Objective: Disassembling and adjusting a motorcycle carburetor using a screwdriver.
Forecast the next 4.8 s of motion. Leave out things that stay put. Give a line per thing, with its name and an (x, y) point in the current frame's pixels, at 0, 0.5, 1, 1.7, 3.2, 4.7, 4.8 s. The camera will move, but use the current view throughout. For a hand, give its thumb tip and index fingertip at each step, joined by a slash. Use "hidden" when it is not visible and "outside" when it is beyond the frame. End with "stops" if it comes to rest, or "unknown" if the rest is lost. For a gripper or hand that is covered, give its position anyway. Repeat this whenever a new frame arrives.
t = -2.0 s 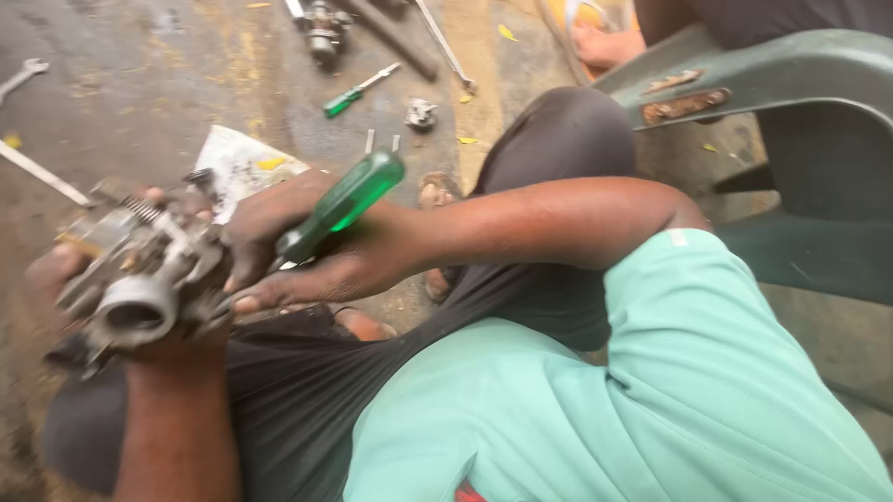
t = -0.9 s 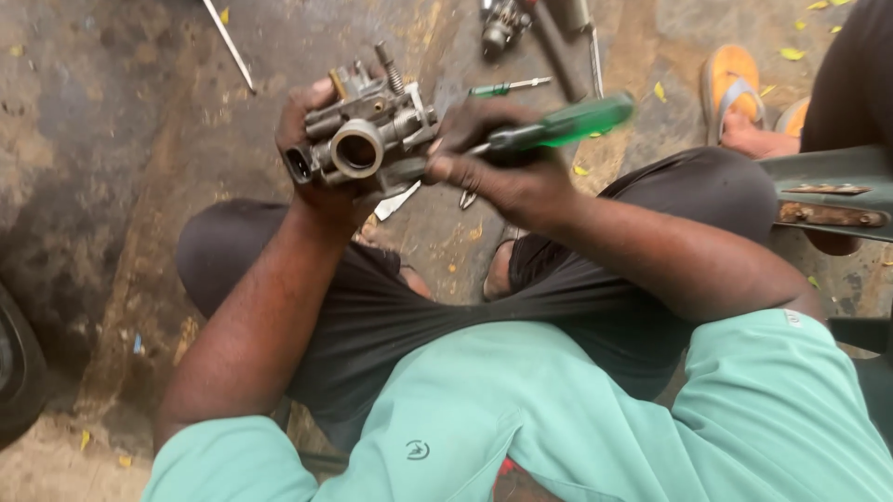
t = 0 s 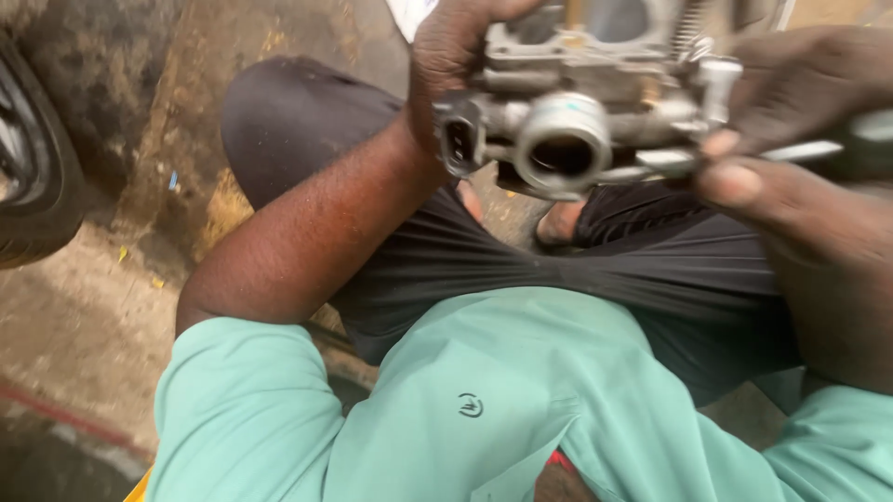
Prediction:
metal carburetor: (579, 100) (579, 91) (570, 91) (552, 26) (578, 46) (573, 63) (577, 62)
large green-handled screwdriver: (844, 148) (842, 163) (805, 171) (832, 59) (748, 126) (748, 142) (753, 139)
left hand: (565, 138)/(544, 16) (549, 91)/(545, 3) (564, 118)/(537, 5) outside outside/(585, 29) outside/(589, 55) outside/(586, 55)
right hand: (680, 160)/(726, 167) (679, 163)/(731, 161) (676, 176)/(704, 158) (706, 68)/(716, 81) (647, 93)/(650, 80) (638, 129)/(627, 97) (649, 134)/(637, 117)

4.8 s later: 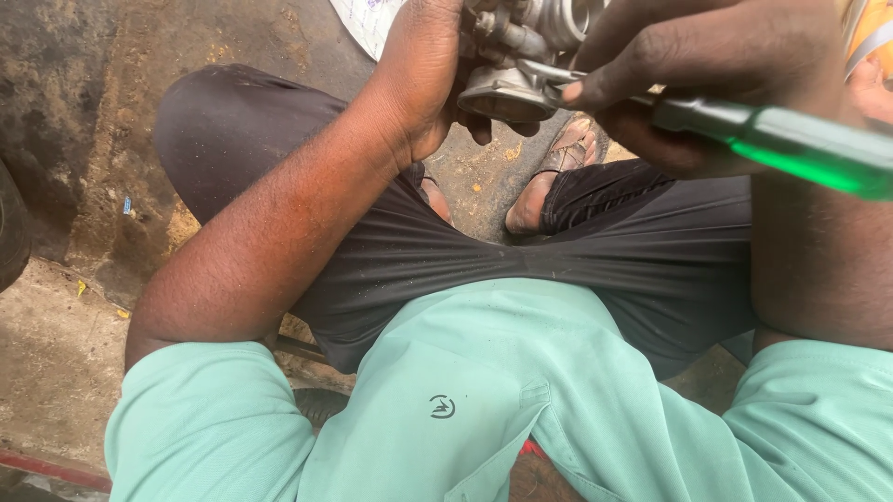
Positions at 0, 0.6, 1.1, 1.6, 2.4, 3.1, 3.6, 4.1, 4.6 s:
metal carburetor: (519, 49) (520, 52) (507, 55) (512, 55) (505, 46) (523, 42) (512, 41) (514, 37) (509, 31)
large green-handled screwdriver: (694, 113) (696, 113) (661, 142) (677, 148) (650, 168) (687, 155) (737, 128) (676, 141) (684, 133)
left hand: outside/(529, 41) outside/(536, 42) outside/(528, 50) outside/(530, 47) outside/(525, 31) outside/(519, 19) outside/(521, 24) outside/(500, 1) (442, 2)/(465, 15)
right hand: (595, 117)/(581, 101) (585, 109)/(583, 90) (568, 119)/(565, 96) (574, 130)/(573, 110) (559, 123)/(565, 98) (577, 119)/(605, 108) (627, 92)/(613, 60) (581, 84)/(619, 64) (597, 69)/(613, 50)

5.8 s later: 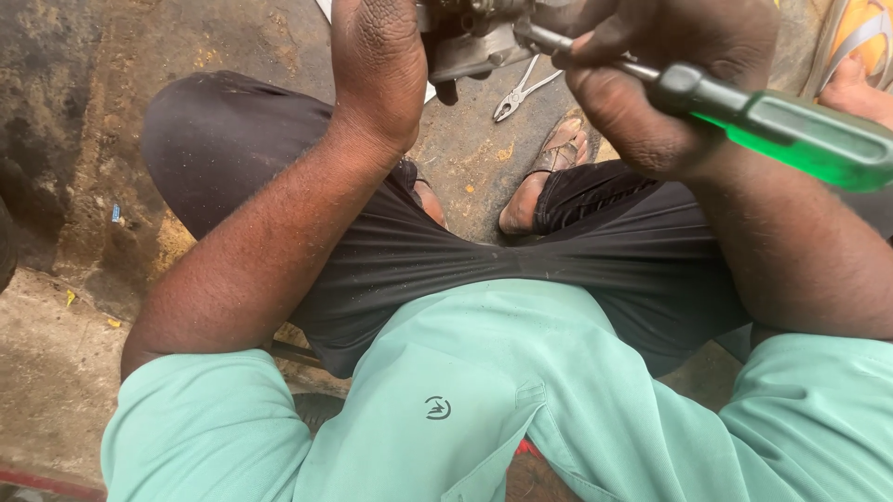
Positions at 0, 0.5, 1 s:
large green-handled screwdriver: (695, 92) (710, 57) (696, 70)
left hand: outside outside outside/(471, 7)

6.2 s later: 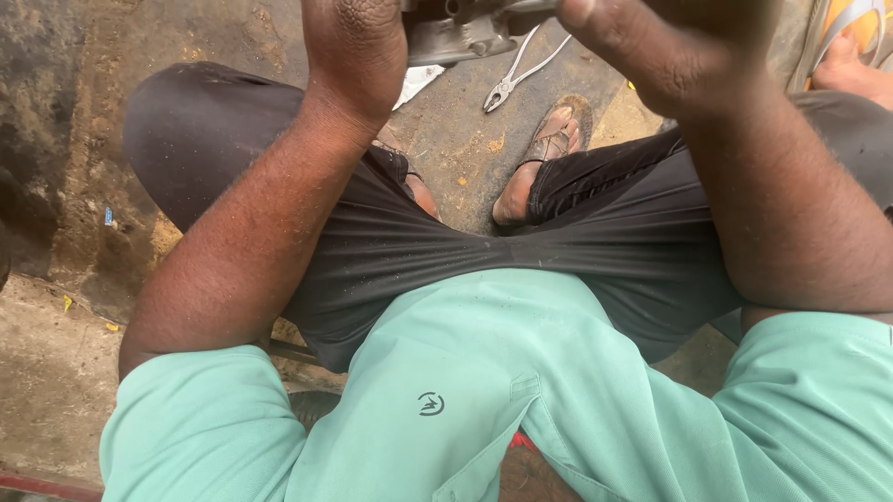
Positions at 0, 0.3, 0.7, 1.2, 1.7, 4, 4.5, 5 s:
metal carburetor: hidden hidden hidden (528, 68) (544, 118) (491, 64) (495, 73) (495, 66)
large green-handled screwdriver: hidden (753, 4) (721, 21) (814, 45) (805, 191) hidden hidden hidden
right hand: (580, 16)/(583, 15) (577, 25)/(582, 17) (546, 36)/(563, 34) (771, 50)/(738, 52) (747, 231)/(769, 228) (823, 95)/(840, 87) unknown

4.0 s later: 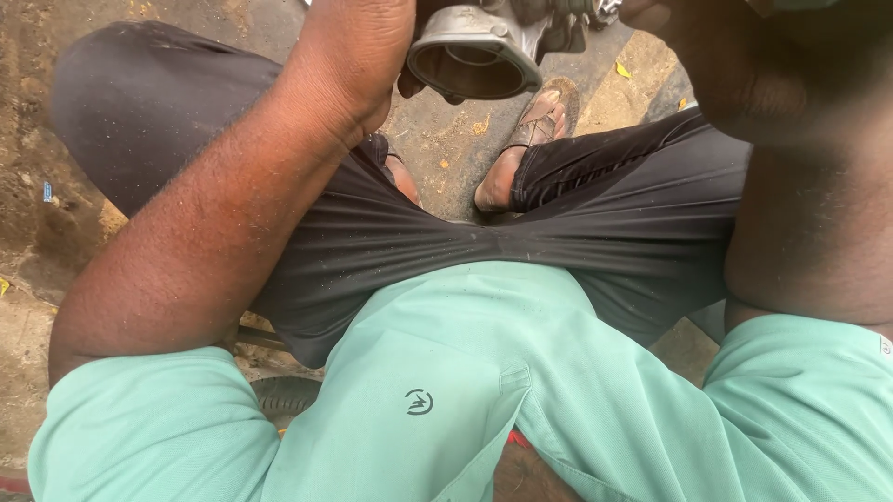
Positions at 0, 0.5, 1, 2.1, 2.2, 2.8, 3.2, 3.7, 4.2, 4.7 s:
metal carburetor: (488, 39) (492, 49) (493, 41) (478, 25) (480, 24) (470, 24) (476, 24) (485, 23) (478, 20) (472, 21)
large green-handled screwdriver: hidden hidden hidden (749, 9) (746, 28) (732, 35) (740, 29) (718, 57) (704, 85) (719, 43)
left hand: (304, 70)/(346, 76) (301, 76)/(346, 84) (305, 82)/(350, 93) (309, 73)/(356, 92) (307, 72)/(354, 92) outside/(407, 33) outside/(447, 6) outside/(452, 1) outside/(452, 3) outside/(439, 2)

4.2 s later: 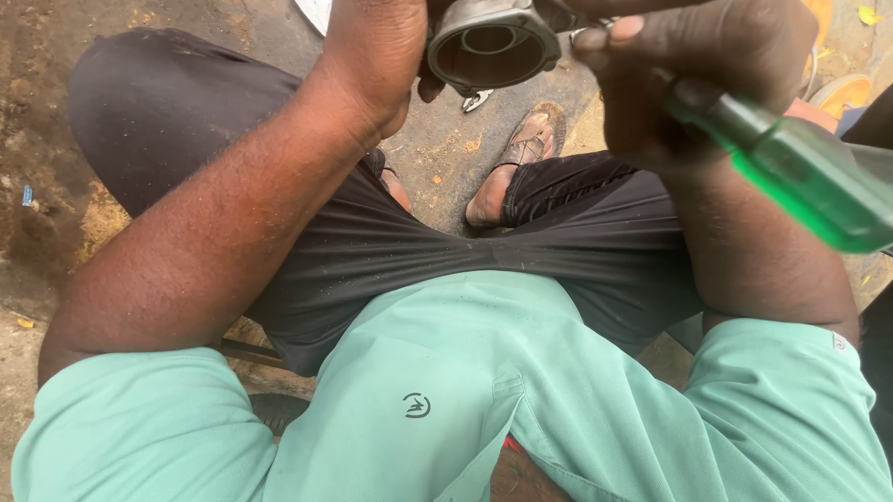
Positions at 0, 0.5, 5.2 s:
large green-handled screwdriver: (709, 107) (724, 70) (760, 113)
right hand: (606, 34)/(635, 17) (596, 17)/(633, 18) (611, 57)/(643, 54)

